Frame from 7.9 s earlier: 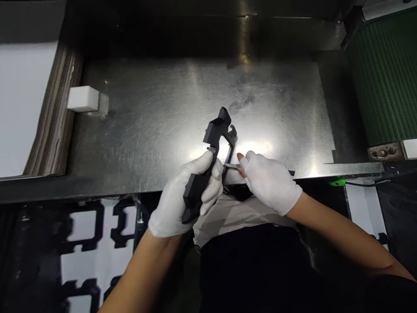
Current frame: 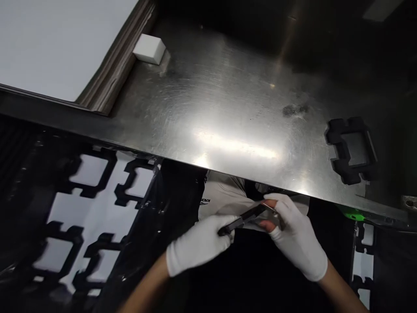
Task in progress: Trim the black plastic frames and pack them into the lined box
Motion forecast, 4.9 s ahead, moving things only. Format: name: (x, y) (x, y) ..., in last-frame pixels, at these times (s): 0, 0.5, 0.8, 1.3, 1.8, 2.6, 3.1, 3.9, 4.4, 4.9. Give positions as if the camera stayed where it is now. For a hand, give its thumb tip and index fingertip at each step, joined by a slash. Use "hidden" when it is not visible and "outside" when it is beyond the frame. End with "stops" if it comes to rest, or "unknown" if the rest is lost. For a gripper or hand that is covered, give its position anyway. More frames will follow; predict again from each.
black plastic frame: (246, 218) (224, 218) (215, 219) (219, 224) (219, 223) (220, 224) (233, 221) (237, 221) (240, 220) (226, 224)
slim metal utility knife: (279, 215) (258, 216) (255, 234) (251, 246) (251, 244) (252, 244) (255, 240) (252, 239) (252, 239) (259, 249)
left hand: (234, 239)/(242, 239) (211, 220)/(220, 231) (221, 213)/(224, 225) (238, 239)/(229, 238) (237, 238)/(229, 239) (237, 235)/(228, 242) (249, 247)/(245, 240) unknown
right hand: (260, 216)/(260, 215) (242, 212)/(243, 215) (239, 240)/(238, 232) (244, 244)/(246, 250) (244, 242)/(246, 250) (247, 239)/(246, 247) (246, 242)/(248, 253) (243, 237)/(243, 246) (241, 239)/(240, 247) (252, 247)/(257, 262)

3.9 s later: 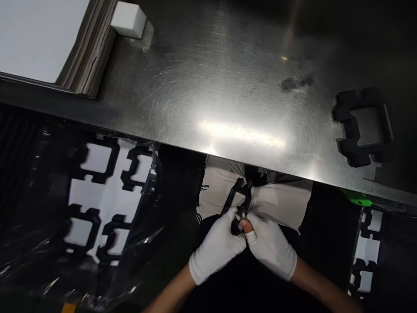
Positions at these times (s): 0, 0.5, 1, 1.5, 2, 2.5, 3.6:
black plastic frame: (234, 205) (237, 204) (225, 208) (224, 209) (222, 208) (184, 145) (233, 121)
slim metal utility knife: (250, 223) (249, 223) (256, 231) (252, 232) (259, 225) (328, 177) (281, 135)
right hand: (241, 220)/(241, 228) (238, 222)/(239, 229) (248, 230)/(254, 243) (246, 229)/(249, 237) (248, 226)/(253, 239) (314, 175)/(304, 181) (279, 131)/(277, 133)

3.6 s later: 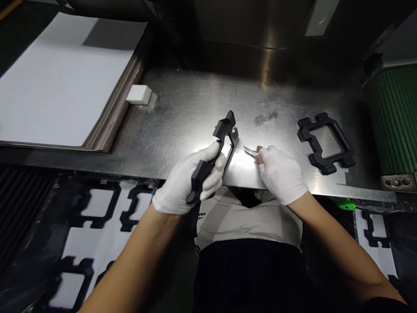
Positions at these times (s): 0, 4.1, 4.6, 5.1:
black plastic frame: (215, 156) (190, 135) stops
white liner sheet: hidden outside (84, 285) (75, 284)
right hand: (258, 155)/(259, 156) (43, 265)/(47, 255) (136, 224)/(144, 209) (142, 210)/(155, 202)

